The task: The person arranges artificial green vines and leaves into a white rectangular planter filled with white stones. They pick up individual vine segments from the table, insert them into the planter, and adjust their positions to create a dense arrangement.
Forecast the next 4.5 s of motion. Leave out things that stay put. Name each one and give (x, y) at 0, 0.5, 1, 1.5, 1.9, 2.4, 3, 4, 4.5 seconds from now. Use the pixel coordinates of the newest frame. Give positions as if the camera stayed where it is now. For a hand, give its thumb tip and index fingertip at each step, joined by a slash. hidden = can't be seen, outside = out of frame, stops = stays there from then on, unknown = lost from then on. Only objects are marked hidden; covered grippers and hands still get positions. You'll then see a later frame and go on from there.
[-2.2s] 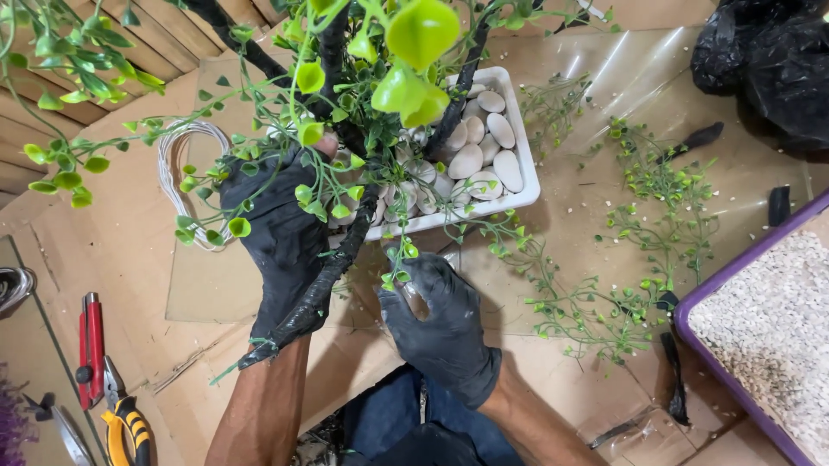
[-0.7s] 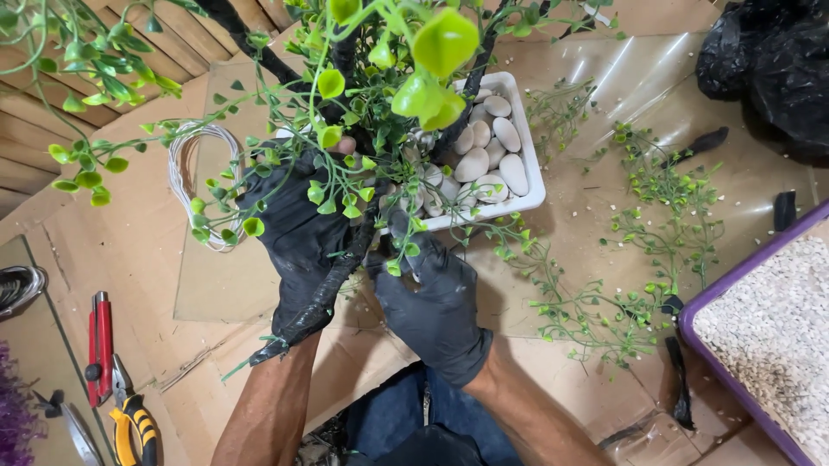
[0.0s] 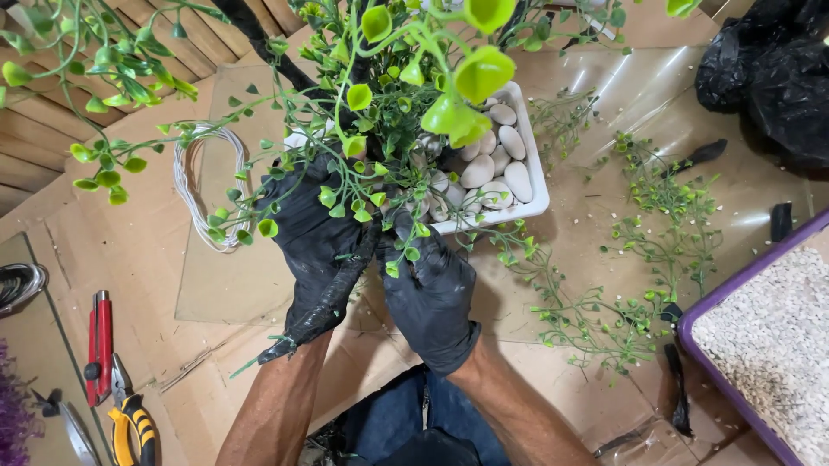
green artificial vine sprig: (291, 190) (295, 191) (293, 189) (291, 190) (293, 191) (308, 213) stops
left hand: (354, 199)/(340, 162) (349, 187)/(343, 158) (344, 179)/(347, 154) (364, 191)/(359, 170) (371, 198)/(360, 175) (365, 234)/(346, 218) (322, 294)/(311, 292) (360, 334)/(353, 316) (373, 325)/(373, 316)
right hand: (386, 248)/(396, 226) (383, 243)/(396, 220) (386, 244)/(399, 221) (391, 248)/(398, 225) (391, 246)/(401, 225) (408, 279)/(423, 263) (475, 298)/(482, 277) (463, 312)/(464, 300) (460, 313)/(464, 293)

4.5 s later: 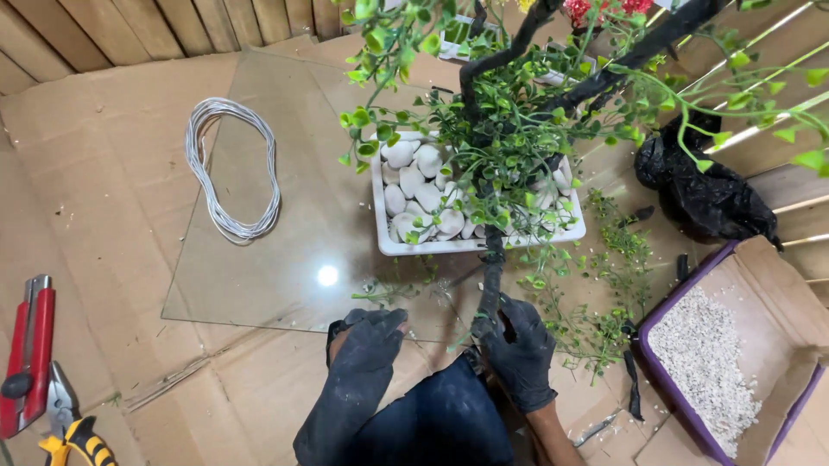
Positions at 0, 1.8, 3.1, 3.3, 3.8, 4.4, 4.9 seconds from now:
green artificial vine sprig: (386, 293) (386, 293) (398, 285) (398, 302) (404, 310) (398, 310) (382, 303)
left hand: (386, 331)/(386, 323) (391, 350)/(395, 338) (357, 293)/(345, 292) (366, 325)/(370, 328) (393, 367)/(401, 396) (405, 374)/(415, 399) (425, 343)/(425, 338)
right hand: (492, 318)/(500, 300) (494, 318)/(501, 304) (538, 357)/(545, 352) (534, 368)/(535, 357) (428, 380)/(430, 357) (421, 376)/(428, 405) (462, 332)/(449, 314)

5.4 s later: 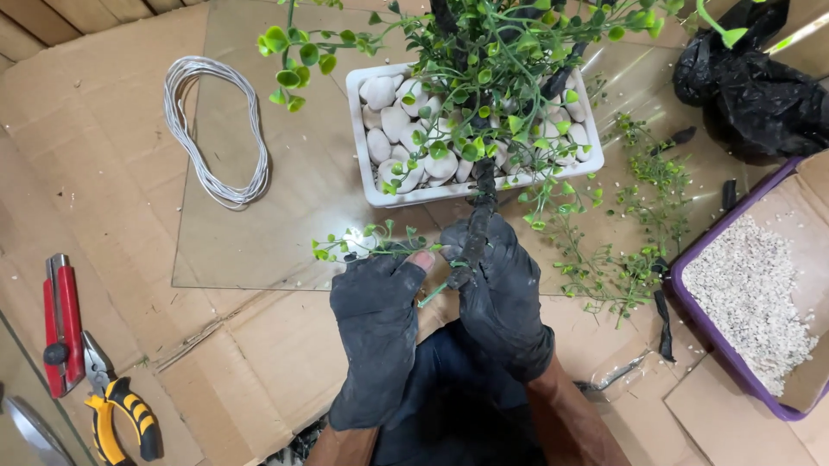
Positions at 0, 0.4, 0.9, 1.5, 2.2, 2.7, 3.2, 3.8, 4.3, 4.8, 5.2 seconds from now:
green artificial vine sprig: (373, 243) (373, 232) (308, 147) (399, 142) (385, 156) (362, 153) (374, 148) (370, 145) (355, 149) (346, 153) (346, 157)
left hand: (433, 268)/(410, 290) (427, 252)/(428, 247) (392, 178)/(380, 164) (419, 130)/(405, 113) (357, 116)/(395, 102) (403, 141)/(410, 116) (438, 120)/(445, 107) (444, 120)/(447, 101) (440, 128)/(438, 100) (428, 137)/(430, 98) (481, 186)/(434, 105)
right hand: (462, 259)/(453, 239) (464, 240)/(463, 226) (487, 213)/(501, 196) (484, 252)/(491, 244) (485, 270)/(492, 259) (484, 270)/(492, 256) (484, 271)/(495, 260) (478, 271)/(489, 257) (491, 264)/(501, 246) (457, 212)/(486, 186) (448, 204)/(465, 165)

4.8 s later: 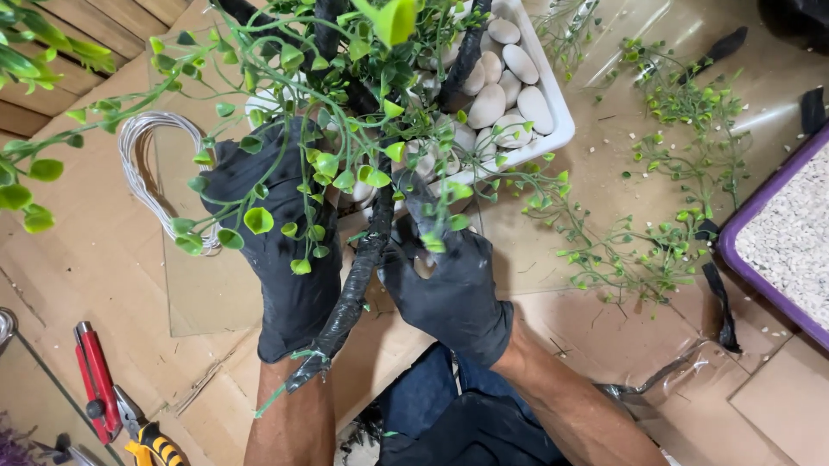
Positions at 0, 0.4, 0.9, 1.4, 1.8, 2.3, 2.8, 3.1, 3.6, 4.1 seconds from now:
left hand: (321, 169)/(305, 127) (384, 218)/(299, 139) (376, 213)/(295, 152) (317, 175)/(316, 169) (359, 203)/(316, 138) (361, 193)/(327, 141) (373, 214)/(321, 159) (369, 190)/(337, 150) (367, 198)/(317, 144) (373, 207)/(332, 141)
right hand: (377, 246)/(402, 211) (387, 226)/(393, 179) (426, 186)/(384, 188) (453, 180)/(395, 158) (448, 175)/(396, 161) (439, 167)/(410, 164) (414, 187)/(372, 161) (419, 192)/(375, 156) (420, 175)/(380, 159) (434, 179)/(390, 165)

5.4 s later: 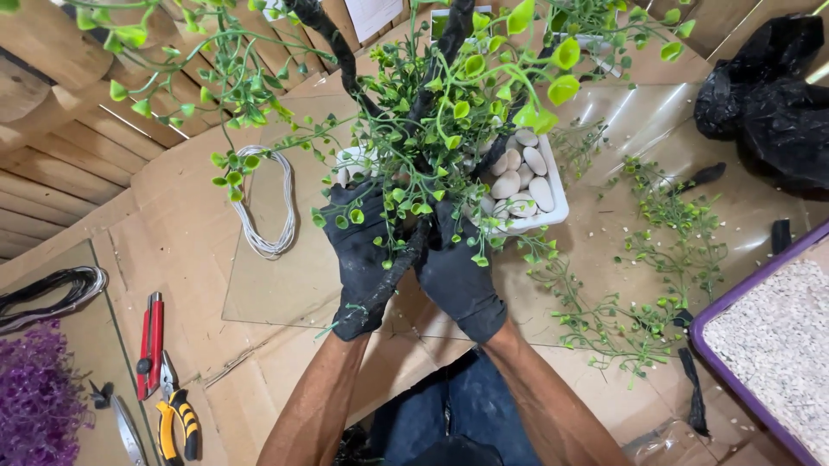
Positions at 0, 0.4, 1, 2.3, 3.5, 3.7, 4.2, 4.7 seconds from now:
left hand: (421, 223)/(405, 197) (302, 204)/(307, 225) (325, 182)/(306, 157) (375, 307)/(363, 294) (358, 326)/(362, 307) (358, 326)/(361, 307) (356, 321)/(364, 304) (376, 328)/(359, 304)
right hand: (438, 222)/(440, 214) (438, 222)/(450, 217) (429, 234)/(436, 225) (489, 314)/(490, 289) (478, 309)/(482, 296) stops

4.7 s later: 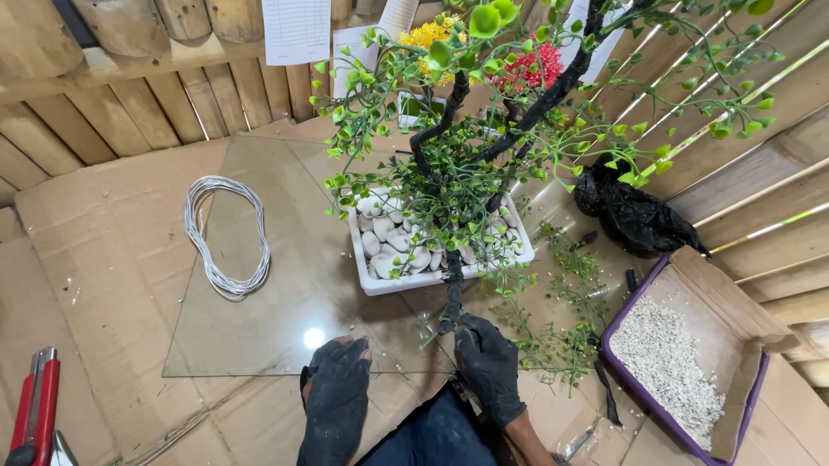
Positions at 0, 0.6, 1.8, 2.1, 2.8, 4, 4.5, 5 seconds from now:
green artificial vine sprig: (551, 324) (551, 324) (583, 278) (584, 263) (543, 320) (661, 323) (602, 238) (594, 221)
left hand: (367, 363)/(348, 340) (369, 345)/(366, 338) (383, 356)/(389, 348) (379, 392)/(403, 356) (520, 340)/(503, 326) (545, 335)/(534, 312) (495, 293)/(510, 299) (505, 255)/(505, 256)
right hand: (465, 332)/(463, 322) (526, 361)/(529, 347) (587, 294)/(587, 289) (587, 301)/(590, 296) (558, 319)/(550, 322) (584, 315)/(597, 315) (527, 352)/(538, 240) (509, 267)/(526, 237)

